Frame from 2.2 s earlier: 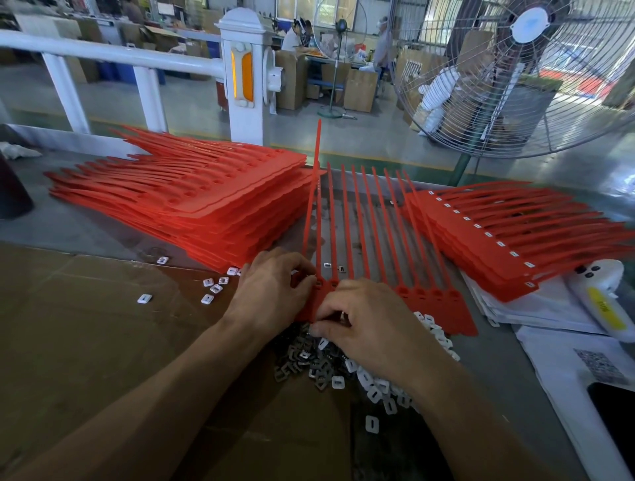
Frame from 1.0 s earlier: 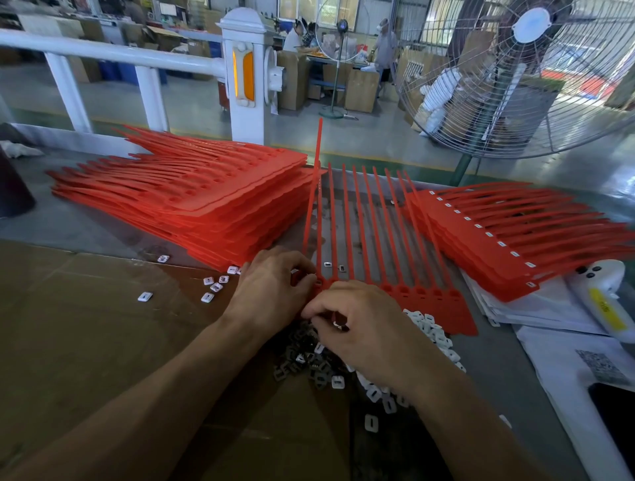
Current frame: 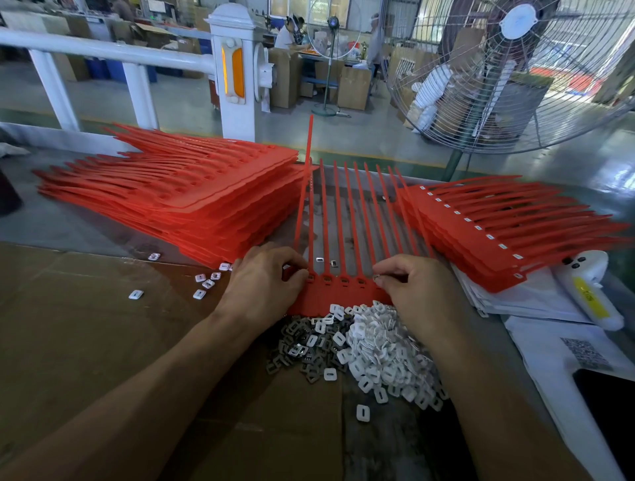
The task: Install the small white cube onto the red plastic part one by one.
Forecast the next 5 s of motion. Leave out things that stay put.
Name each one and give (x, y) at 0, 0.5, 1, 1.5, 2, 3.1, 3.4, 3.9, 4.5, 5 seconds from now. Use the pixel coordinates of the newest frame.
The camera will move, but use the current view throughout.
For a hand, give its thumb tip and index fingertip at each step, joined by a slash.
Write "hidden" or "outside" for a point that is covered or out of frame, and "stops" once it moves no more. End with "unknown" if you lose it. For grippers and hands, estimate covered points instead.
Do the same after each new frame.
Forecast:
right hand: (380, 276)/(372, 265) (382, 273)/(373, 265) (392, 277)/(381, 269) (394, 280)/(381, 274) (388, 278)/(381, 278) (363, 278)/(357, 275) (320, 325)/(332, 321) (313, 331)/(321, 326) (314, 332)/(319, 328) (319, 333)/(324, 327)

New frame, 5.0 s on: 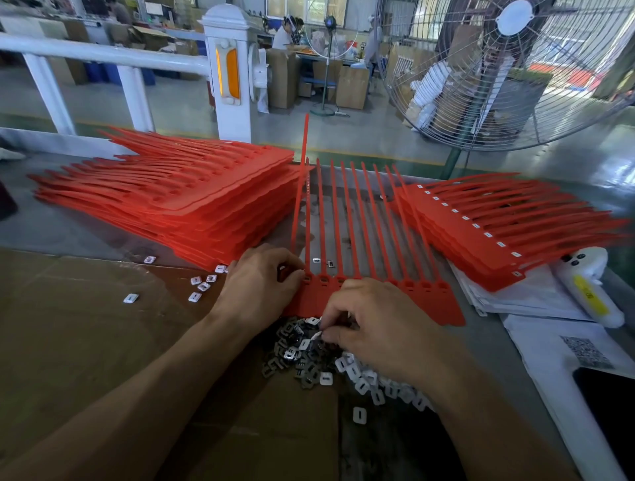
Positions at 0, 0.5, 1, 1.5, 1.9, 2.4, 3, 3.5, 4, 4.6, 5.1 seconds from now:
small metal locking clip: (316, 336) (323, 315) hidden hidden hidden (395, 284) (394, 284) hidden hidden hidden hidden
right hand: (315, 333)/(320, 328) (327, 310)/(316, 308) (368, 272)/(362, 264) (398, 273)/(388, 267) (395, 276)/(387, 267) (407, 282)/(398, 276) (404, 279)/(396, 278) (402, 280)/(393, 276) (370, 281)/(364, 275) (316, 315)/(319, 318) (378, 269)/(375, 269)

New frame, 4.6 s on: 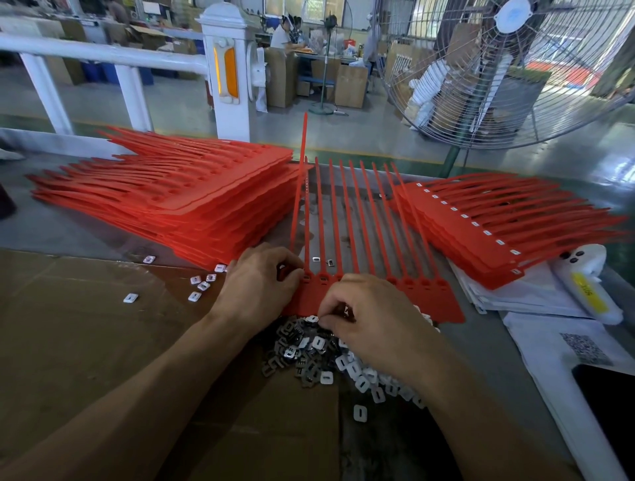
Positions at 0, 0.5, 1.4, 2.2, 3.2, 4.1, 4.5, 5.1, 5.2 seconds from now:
right hand: (317, 314)/(319, 318) (378, 269)/(375, 268) (414, 276)/(407, 267) (415, 276)/(409, 270) (412, 273)/(403, 272) (324, 321)/(324, 324) (321, 330)/(324, 327) (369, 269)/(362, 270) (397, 263)/(385, 262)

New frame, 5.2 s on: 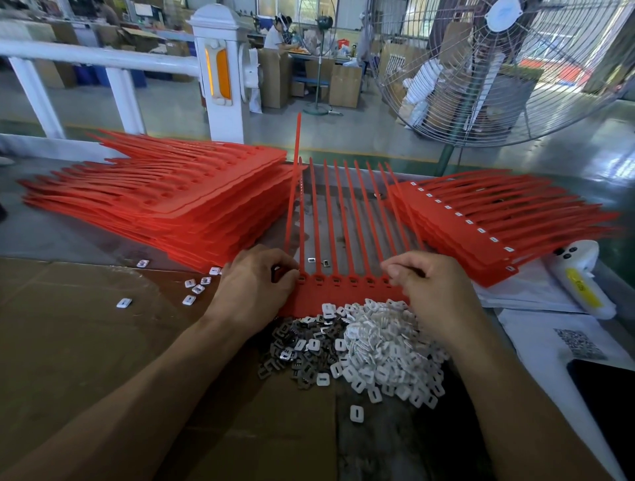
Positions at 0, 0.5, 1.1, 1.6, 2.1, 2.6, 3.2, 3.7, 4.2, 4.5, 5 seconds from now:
right hand: (391, 263)/(379, 262) (426, 272)/(419, 271) (422, 271)/(414, 273) (426, 273)/(419, 273) (322, 320)/(325, 320) (319, 320)/(324, 322) (440, 275)/(429, 269) (441, 272)/(431, 268) (442, 274)/(435, 272) (443, 274)/(437, 273) (389, 301)/(393, 302)

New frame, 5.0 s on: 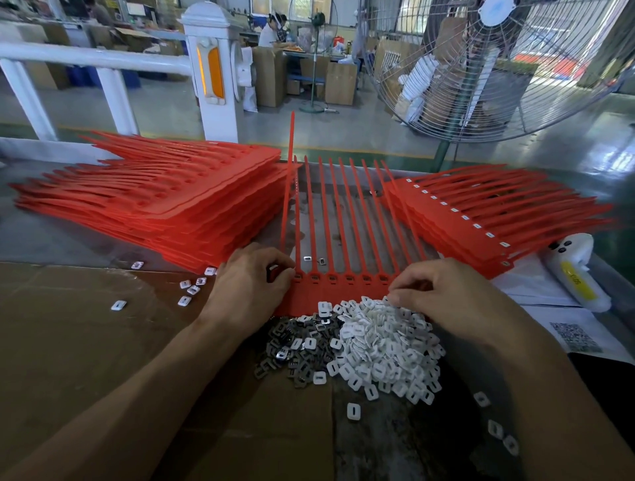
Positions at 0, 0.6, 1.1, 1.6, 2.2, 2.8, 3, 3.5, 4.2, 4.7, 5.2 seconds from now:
small white plastic insert: hidden hidden (341, 280) (340, 275) (335, 264) (285, 262) (285, 269) (280, 276) hidden hidden hidden
left hand: (293, 265)/(294, 262) (292, 266)/(295, 260) (335, 286)/(341, 268) (336, 278)/(338, 269) (333, 274)/(329, 259) (284, 261)/(283, 257) (282, 268)/(282, 266) (279, 272)/(282, 264) (280, 279)/(290, 276) (289, 266)/(290, 263) (339, 278)/(336, 264)
right hand: (385, 298)/(389, 298) (368, 285)/(362, 287) (344, 273)/(335, 258) (345, 270)/(338, 264) (339, 262)/(332, 270) (359, 264)/(354, 272) (359, 267)/(354, 278) (358, 270)/(352, 282) (352, 287)/(353, 289) (355, 276)/(357, 276) (337, 266)/(339, 258)

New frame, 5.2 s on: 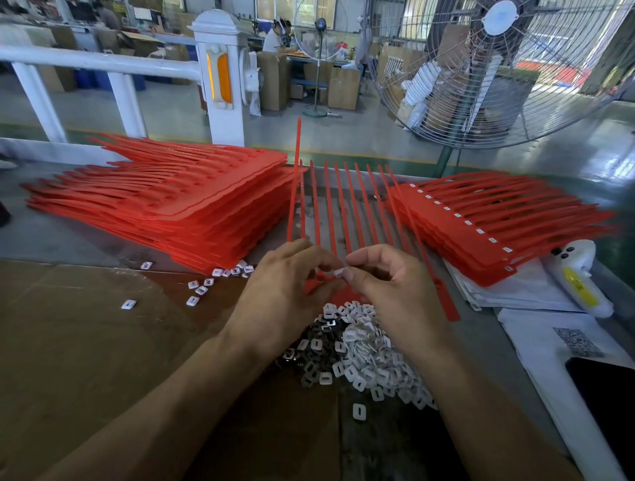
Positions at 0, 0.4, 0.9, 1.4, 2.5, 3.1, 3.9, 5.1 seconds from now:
small white plastic insert: (338, 272) (297, 268) (295, 273) (304, 280) hidden hidden hidden hidden
small white plastic insert: hidden hidden hidden hidden (312, 270) (335, 265) (317, 265) (322, 280)
left hand: (346, 280)/(342, 267) (306, 269)/(307, 259) (305, 272)/(308, 262) (302, 277)/(311, 265) (317, 275)/(326, 259) (337, 272)/(336, 274) (319, 267)/(318, 258) (318, 277)/(329, 265)
right hand: (343, 268)/(346, 261) (359, 262)/(355, 262) (354, 269)/(348, 272) (357, 270)/(351, 272) (338, 276)/(335, 272) (341, 263)/(332, 265) (363, 252)/(354, 261) (357, 267)/(352, 271)

